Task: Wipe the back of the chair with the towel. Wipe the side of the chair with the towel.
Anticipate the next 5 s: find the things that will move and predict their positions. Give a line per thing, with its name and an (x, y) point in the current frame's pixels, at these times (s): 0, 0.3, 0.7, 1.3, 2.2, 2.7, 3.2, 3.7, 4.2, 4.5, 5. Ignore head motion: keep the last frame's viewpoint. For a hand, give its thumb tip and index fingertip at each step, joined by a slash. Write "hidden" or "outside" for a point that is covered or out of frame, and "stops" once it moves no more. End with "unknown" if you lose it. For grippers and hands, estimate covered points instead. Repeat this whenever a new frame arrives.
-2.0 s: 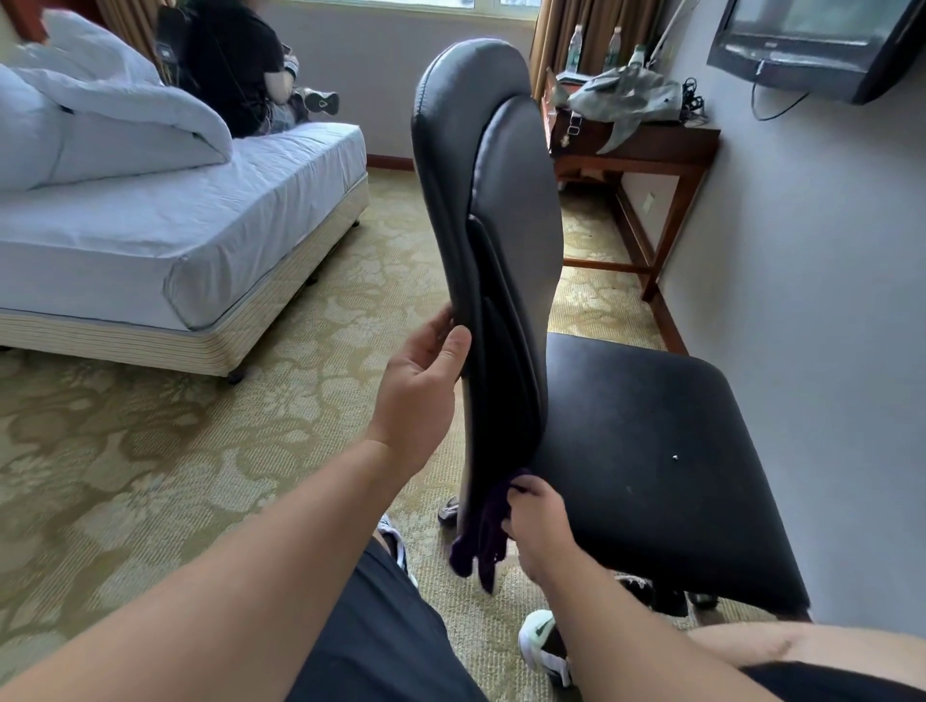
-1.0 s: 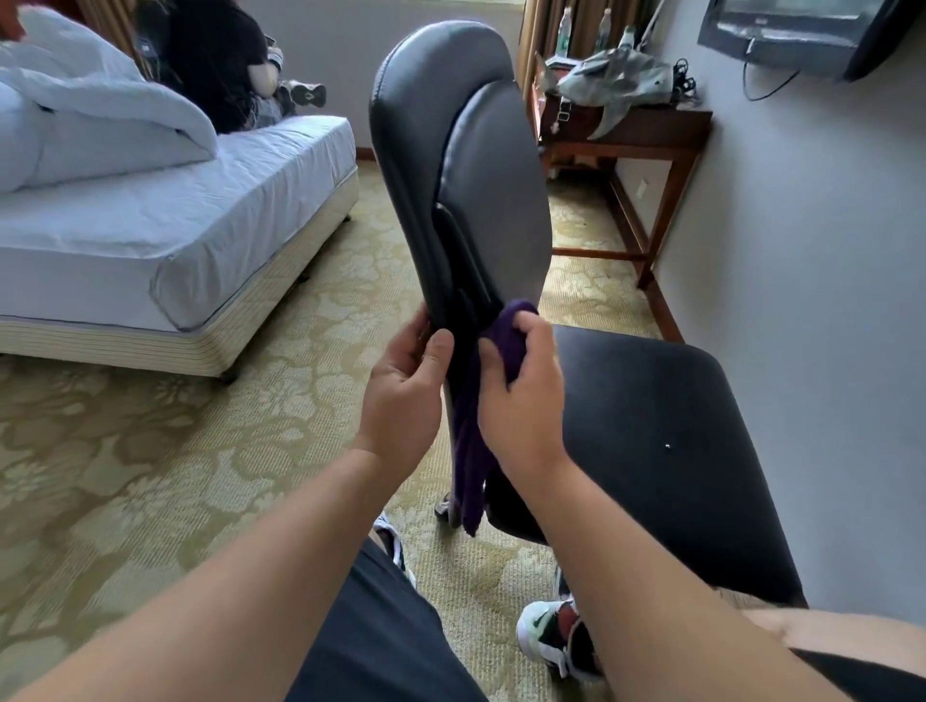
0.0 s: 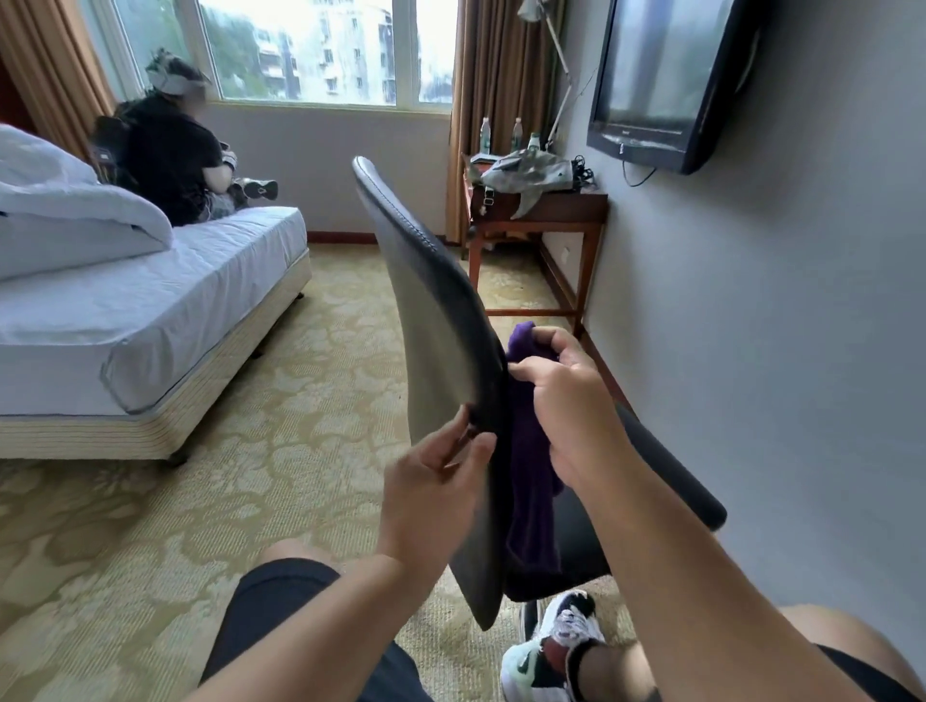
black leather swivel chair: (485, 405) (550, 383) (581, 398) (613, 437) (750, 429) (774, 447) (773, 458) (734, 395) (733, 381) stops
purple towel: (530, 441) (695, 370) (651, 217) (490, 365) (727, 403) (771, 403) (751, 428) (654, 444) (768, 445) (785, 427) (804, 415)
left hand: (487, 439)/(471, 406) (637, 464)/(586, 451) (791, 511)/(780, 444) (519, 283)/(550, 300) (738, 385)/(759, 363) (790, 389)/(807, 371) (777, 419)/(780, 392) (665, 439)/(678, 424) (745, 456)/(763, 427) (779, 438)/(799, 420) (804, 431)/(824, 445)
right hand: (509, 368)/(505, 337) (633, 277)/(605, 254) (584, 201)/(565, 205) (516, 248)/(505, 250) (873, 264)/(875, 311) outside (898, 252)/(925, 282) (891, 237)/(914, 264) (904, 234)/(920, 260) (908, 225)/(925, 250) (907, 224)/(920, 249)

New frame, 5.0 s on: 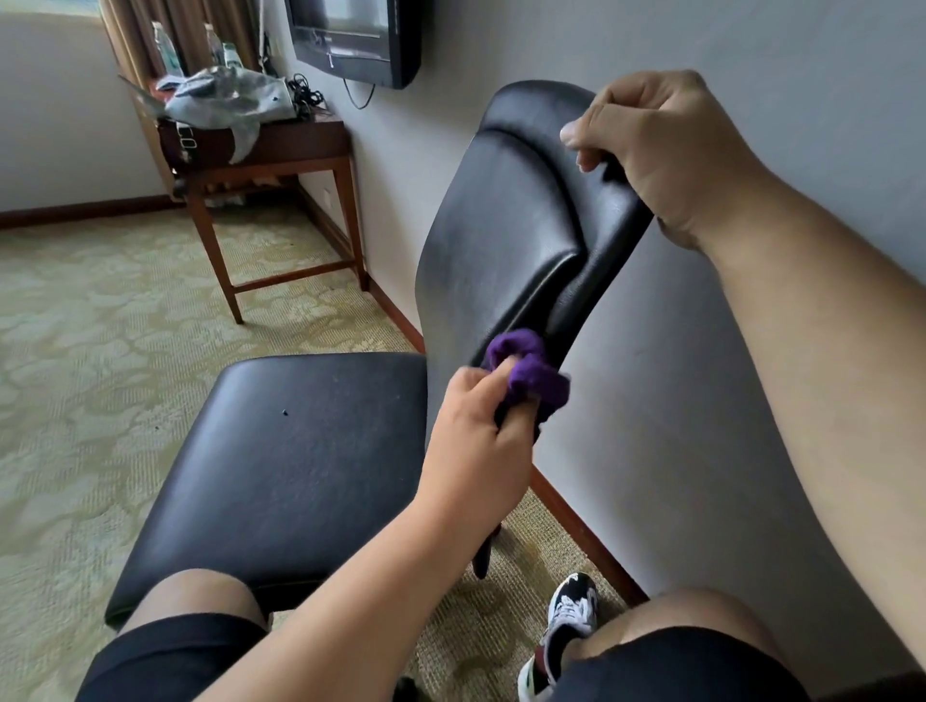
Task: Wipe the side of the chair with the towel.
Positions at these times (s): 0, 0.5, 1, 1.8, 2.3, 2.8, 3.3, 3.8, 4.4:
black leather swivel chair: (451, 347) (446, 348) (445, 351) (447, 353) (445, 362) (446, 364) (438, 357) (444, 367) (446, 366)
purple towel: (527, 372) (531, 376) (519, 394) (507, 404) (488, 437) (477, 429) (490, 408) (441, 504) (450, 470)
left hand: (531, 390)/(549, 402) (523, 399)/(546, 396) (511, 410)/(537, 402) (501, 414)/(516, 409) (478, 440)/(489, 411) (476, 439)/(488, 433) (484, 408)/(488, 368) (437, 473)/(446, 462) (443, 460)/(446, 456)
right hand: (565, 124)/(582, 155) (567, 121)/(587, 154) (565, 142)/(575, 169) (527, 301)/(546, 302) stops

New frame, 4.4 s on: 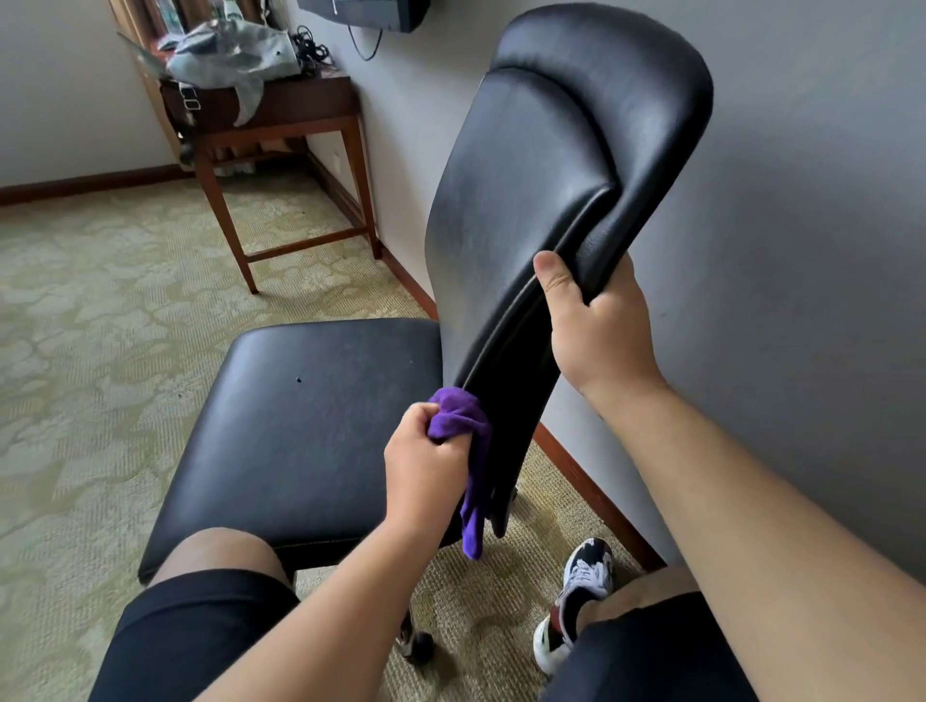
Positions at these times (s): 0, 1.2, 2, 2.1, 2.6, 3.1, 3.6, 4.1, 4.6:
black leather swivel chair: (460, 326) (462, 325) (462, 324) (460, 325) (452, 328) (449, 326) (447, 320) stops
purple towel: (466, 434) (490, 428) (509, 413) (506, 430) (500, 441) (500, 442) (528, 336) (498, 450) (496, 434)
left hand: (458, 424)/(461, 419) (479, 416)/(492, 426) (512, 429)/(528, 426) (501, 444)/(515, 432) (498, 447)/(521, 421) (497, 446)/(519, 421) (536, 352)/(560, 335) (492, 456)/(514, 424) (494, 446)/(523, 416)

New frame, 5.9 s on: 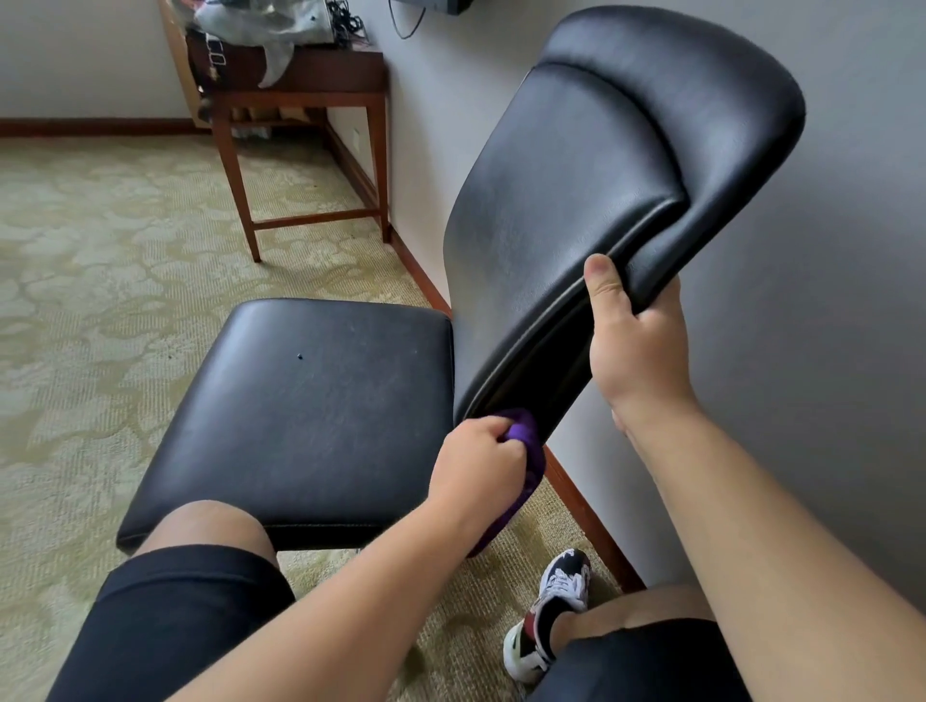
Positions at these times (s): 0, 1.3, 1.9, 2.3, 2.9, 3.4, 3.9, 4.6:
purple towel: (524, 449) (475, 478) (454, 446) (472, 440) (478, 448) (469, 442) (474, 482) (492, 472)
left hand: (512, 448)/(538, 455) (464, 456)/(482, 445) (466, 443)/(488, 445) (485, 446)/(506, 441) (483, 467)/(498, 453) (473, 460)/(487, 431) (490, 505)/(505, 507) (486, 497)/(489, 508)

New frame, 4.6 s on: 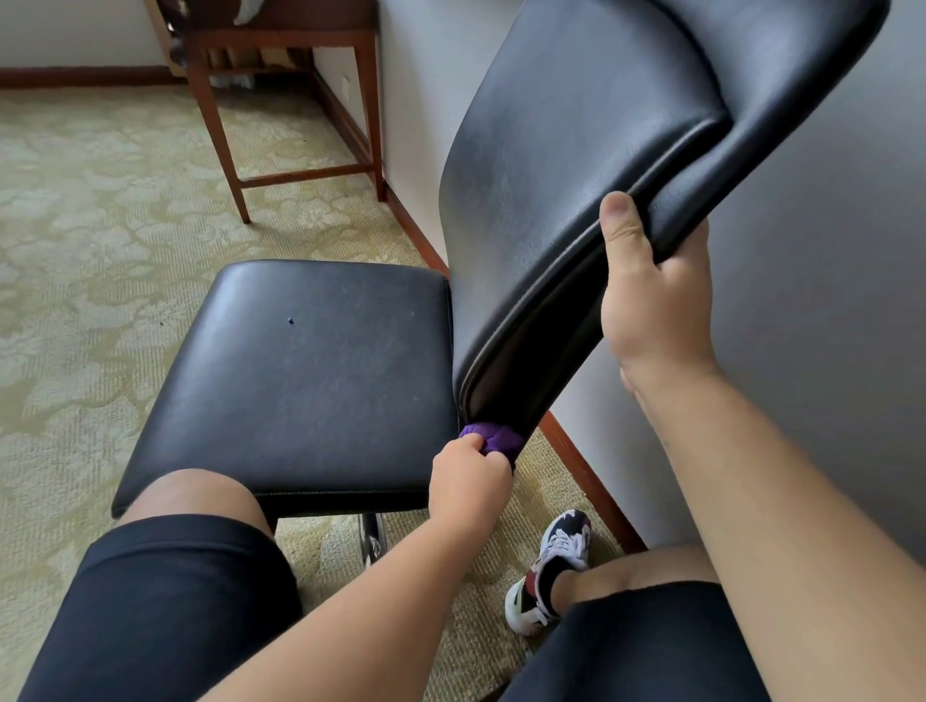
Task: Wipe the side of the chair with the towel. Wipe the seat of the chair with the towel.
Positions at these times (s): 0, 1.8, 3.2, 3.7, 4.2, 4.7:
black leather swivel chair: (475, 278) (477, 273) (469, 299) (442, 329) (417, 321) (411, 321)
purple towel: (493, 439) (490, 445) (474, 452) (395, 469) (443, 425) (466, 390)
left hand: (487, 464)/(491, 475) (491, 461)/(500, 461) (309, 455)/(314, 424) (310, 487)/(299, 455) (350, 490)/(331, 442) (327, 493)/(335, 452)
right hand: (615, 195)/(642, 178) (618, 191)/(640, 175) (485, 445)/(487, 432) (410, 470)/(409, 467) (452, 454)/(448, 431) (486, 395)/(490, 362)

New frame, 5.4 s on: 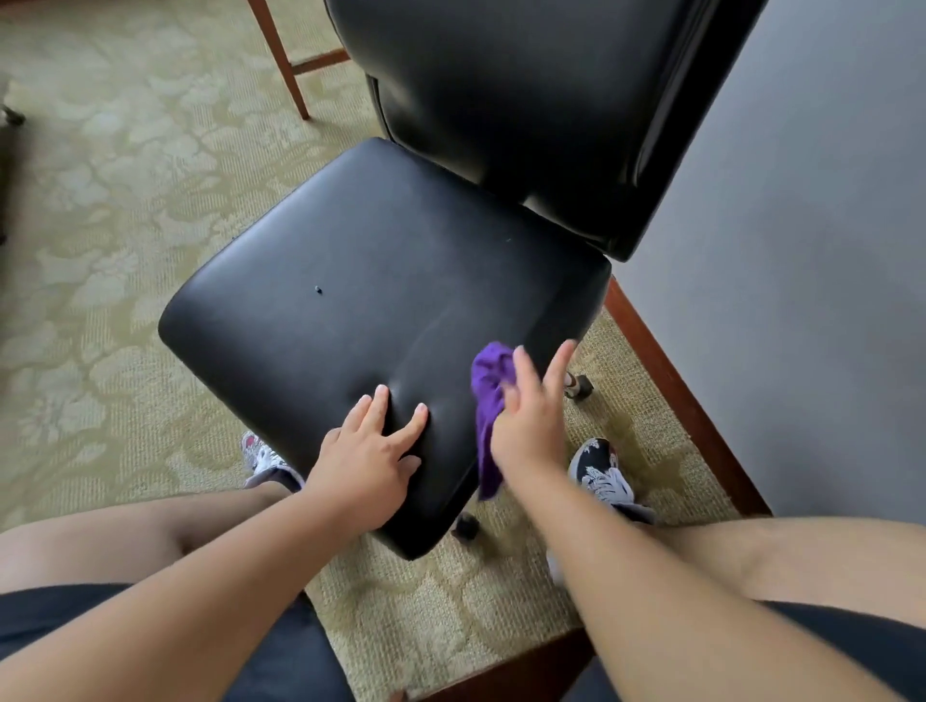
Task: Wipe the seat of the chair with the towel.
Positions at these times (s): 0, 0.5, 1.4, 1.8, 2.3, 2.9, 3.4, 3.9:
black leather swivel chair: (470, 224) (465, 207) (392, 203) (372, 207) (330, 220) (296, 250) (267, 286) (279, 322)
purple towel: (491, 398) (512, 422) (586, 440) (591, 429) (558, 415) (492, 543) (491, 383) (599, 336)
left hand: (419, 450)/(424, 396) (462, 463)/(466, 394) (480, 429)/(493, 372) (274, 449)/(229, 445) (347, 483)/(275, 440) (394, 496)/(372, 431) (359, 481)/(346, 432) (335, 457)/(310, 406)
right hand: (511, 383)/(519, 345) (502, 445)/(525, 405) (611, 434)/(636, 426) (607, 421)/(632, 417) (592, 391)/(588, 391) (514, 501)/(497, 488) (425, 431)/(421, 385) (608, 362)/(617, 340)

